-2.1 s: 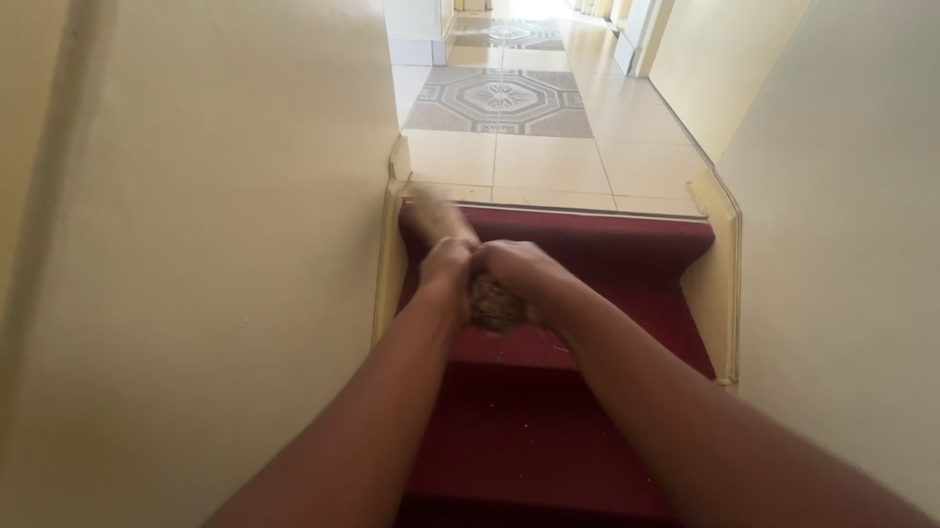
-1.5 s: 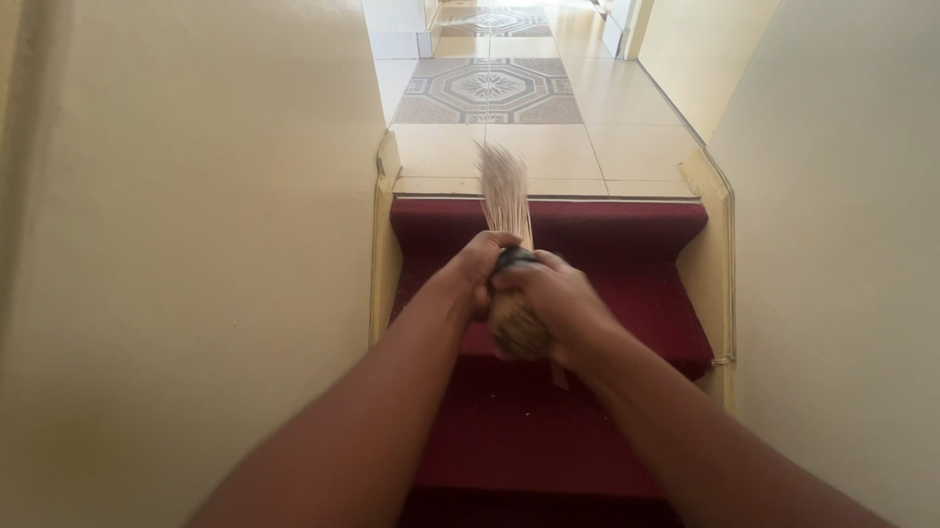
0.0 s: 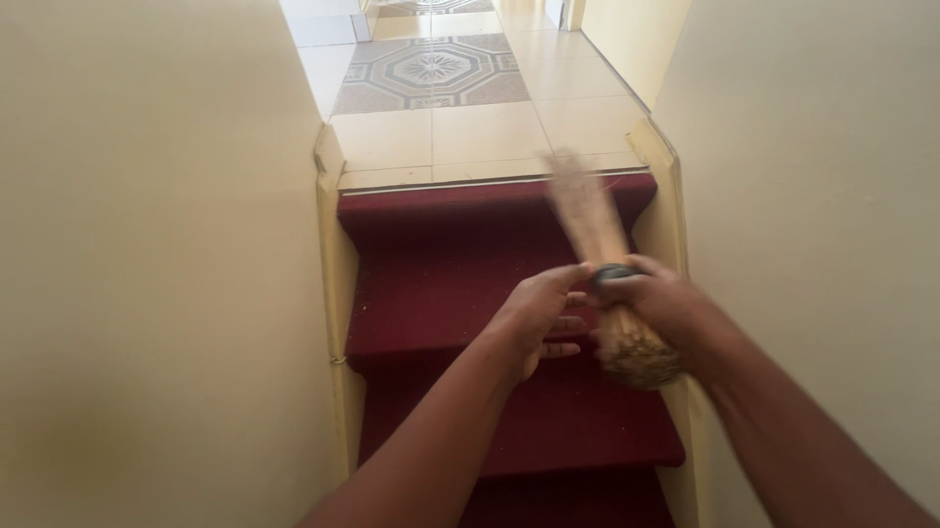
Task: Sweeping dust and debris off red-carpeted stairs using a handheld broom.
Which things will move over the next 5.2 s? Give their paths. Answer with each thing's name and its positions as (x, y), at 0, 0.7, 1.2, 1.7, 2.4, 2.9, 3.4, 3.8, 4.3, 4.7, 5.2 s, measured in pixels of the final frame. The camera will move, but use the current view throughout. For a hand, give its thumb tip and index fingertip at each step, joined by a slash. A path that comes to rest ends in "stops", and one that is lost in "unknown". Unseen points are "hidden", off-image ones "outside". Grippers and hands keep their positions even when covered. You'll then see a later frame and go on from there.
straw hand broom with black band: (611, 268) (588, 281) (547, 273) (560, 283) (554, 265) (583, 268) (549, 265) (471, 293) (489, 274) (657, 244) (584, 252)
left hand: (582, 265)/(587, 281) (529, 270)/(520, 280) (483, 290)/(481, 292) (435, 306)/(436, 306) (371, 302)/(379, 304) (363, 298)/(374, 302) (363, 298)/(373, 300) (369, 292)/(379, 294) (374, 290)/(383, 292) stops
right hand: (596, 290)/(594, 272) (564, 290)/(558, 296) (519, 288)/(515, 294) (529, 297)/(532, 301) (520, 281)/(534, 285) (559, 288)/(574, 275) (529, 298)/(536, 264) (475, 325)/(473, 286) (479, 307)/(497, 289) (624, 265)/(637, 273) (552, 264)/(565, 257)

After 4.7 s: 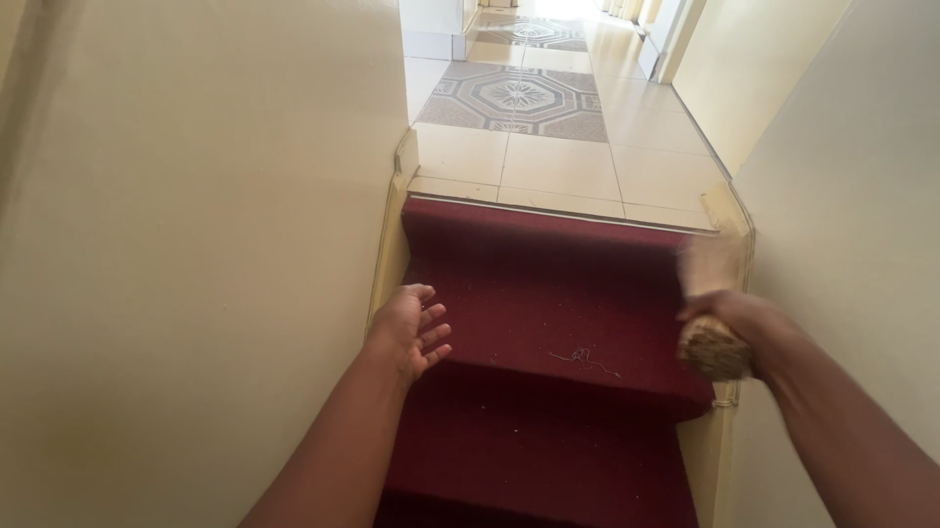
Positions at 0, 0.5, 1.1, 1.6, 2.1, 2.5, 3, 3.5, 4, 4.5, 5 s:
straw hand broom with black band: (712, 305) (639, 298) (732, 309) (681, 331) (677, 313) (682, 322) (700, 336) (703, 325) (561, 312) (479, 296) (444, 305)
left hand: (424, 289)/(429, 292) (429, 290)/(434, 293) (439, 290)/(443, 292) (456, 288)/(459, 290) (464, 289)/(467, 291) (468, 290)/(471, 293) (473, 296)/(475, 300) (449, 293)/(454, 297) (413, 290)/(419, 293) (391, 300)/(388, 308) (383, 303)/(386, 312)
right hand: (674, 318)/(685, 329) (604, 303)/(616, 299) (700, 312)/(707, 329) (678, 347)/(671, 352) (664, 331)/(657, 318) (655, 343)/(657, 328) (673, 350)/(675, 340) (680, 344)/(675, 334) (553, 346)/(557, 306) (457, 315)/(466, 309) (434, 331)/(442, 297)

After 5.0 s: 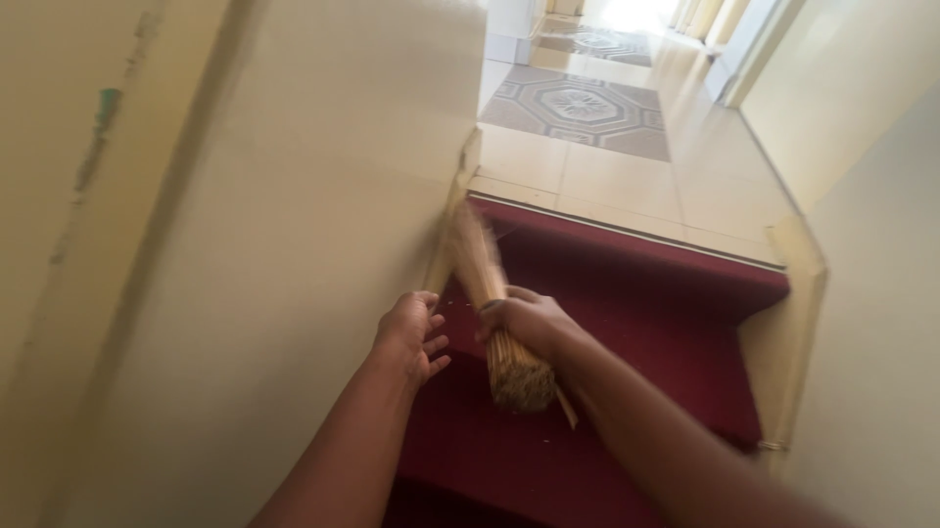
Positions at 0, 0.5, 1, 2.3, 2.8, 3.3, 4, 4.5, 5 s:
straw hand broom with black band: (495, 308) (506, 304) (598, 197) (521, 283) (554, 264) (553, 295) (621, 434) (520, 425) (591, 391)
left hand: (433, 295)/(432, 304) (412, 305)/(415, 311) (392, 316)/(396, 320) (440, 306)/(438, 311) (509, 300)/(501, 319) (549, 293)/(557, 310) (649, 424)/(639, 446) (535, 418)/(517, 412) (600, 378)/(597, 406)
right hand: (484, 333)/(492, 298) (501, 328)/(505, 319) (572, 189)/(597, 203) (522, 295)/(529, 318) (547, 273)/(544, 294) (551, 303)/(544, 299) (700, 447)/(705, 465) (735, 438)/(720, 439) (744, 438)/(734, 440)

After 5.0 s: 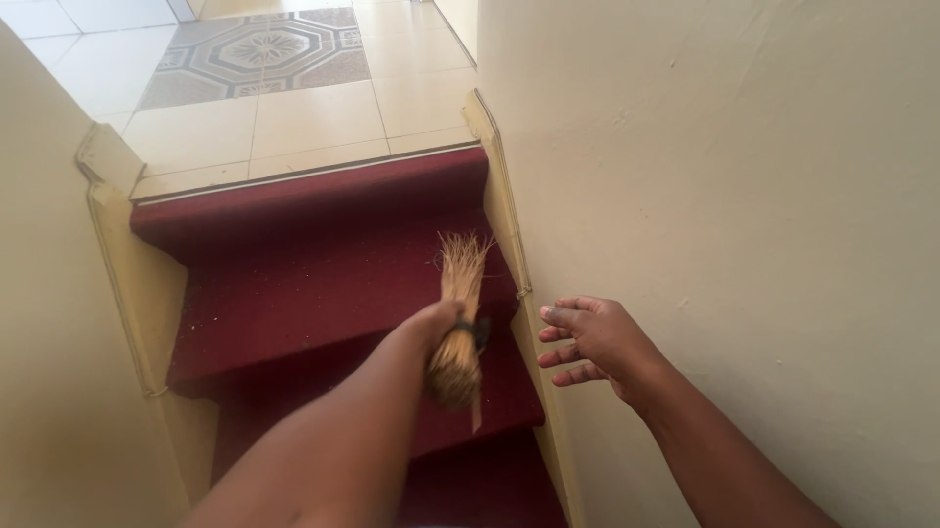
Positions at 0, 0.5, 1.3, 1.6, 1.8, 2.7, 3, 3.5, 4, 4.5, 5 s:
straw hand broom with black band: (460, 320) (458, 333) (475, 319) (435, 344) (473, 341) (456, 390) (444, 399) (406, 375) (416, 373) (449, 379) (475, 372)
left hand: (461, 304)/(471, 329) (463, 316)/(463, 318) (482, 306)/(468, 302) (447, 334)/(418, 329) (479, 330)/(470, 328) (458, 385)/(433, 376) (455, 405)/(422, 396) (415, 363)/(404, 367) (418, 361)/(415, 366) (451, 369)/(446, 371) (463, 358)/(475, 366)
right hand: (546, 309)/(553, 310) (544, 307)/(553, 309) (545, 303)/(556, 304) (548, 305)/(552, 305) (545, 306)/(550, 306) (549, 304)/(548, 308) (550, 295)/(553, 299) (545, 301)/(543, 308) (544, 302)/(543, 309) (535, 312)/(535, 314) (474, 355)/(471, 390)

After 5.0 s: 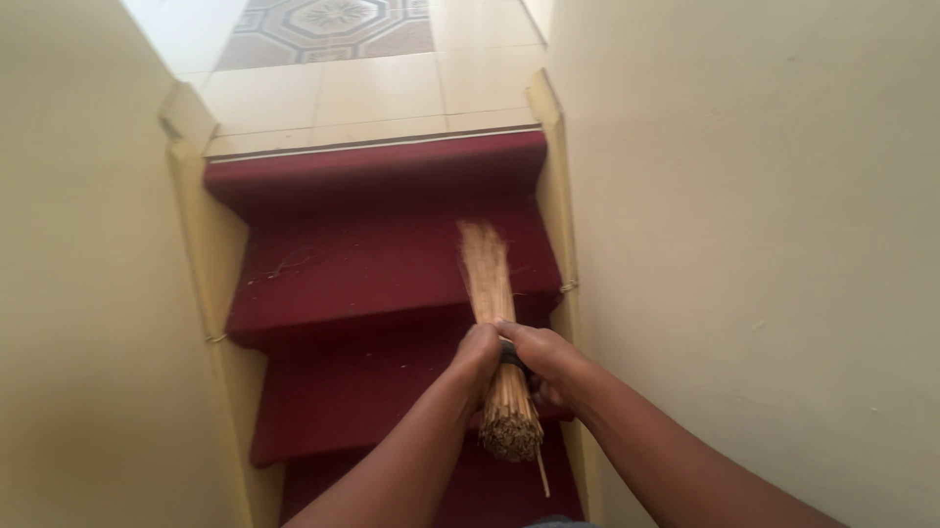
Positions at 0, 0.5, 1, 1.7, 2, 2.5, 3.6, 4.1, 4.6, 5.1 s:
straw hand broom with black band: (498, 337) (517, 329) (518, 342) (507, 379) (540, 323) (552, 314) (552, 315) (569, 376) (529, 400) (465, 417)
left hand: (486, 324)/(496, 333) (498, 328)/(522, 349) (500, 351)/(520, 360) (487, 347)/(492, 375) (463, 329)/(459, 350) (452, 332)/(452, 350) (447, 329)/(449, 341) (434, 328)/(445, 344) (420, 334)/(430, 345) (407, 336)/(416, 345)
right hand: (500, 319)/(494, 354) (500, 322)/(501, 350) (503, 341)/(503, 366) (502, 389)/(511, 388) (523, 351)/(541, 352) (541, 327)/(550, 340) (535, 333)/(542, 339) (561, 395)/(562, 400) (534, 433)/(536, 432) (483, 456)/(476, 421)

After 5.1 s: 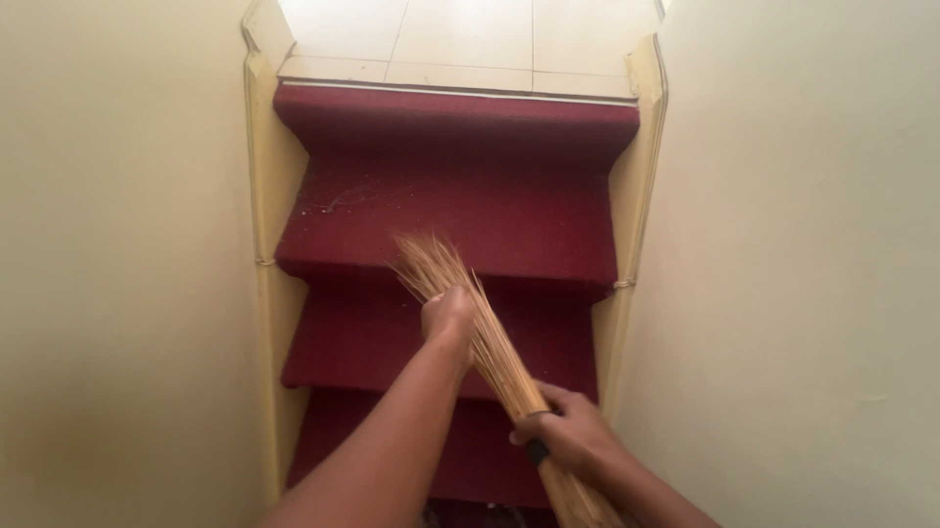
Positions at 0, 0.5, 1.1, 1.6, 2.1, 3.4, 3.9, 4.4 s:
straw hand broom with black band: (510, 384) (472, 352) (499, 324) (485, 297) (510, 253) (452, 237) (451, 203) (475, 226)
left hand: (465, 287)/(473, 299) (436, 290)/(449, 301) (417, 286)/(414, 296) (410, 277)/(414, 286) (399, 278)/(405, 284) (366, 279)/(372, 282) stops
right hand: (523, 430)/(519, 389) (479, 374)/(481, 353) (496, 351)/(499, 335) (478, 322)/(482, 319) (488, 268)/(499, 273) (456, 256)/(465, 258) (446, 216)/(462, 229) (475, 241)/(483, 251)

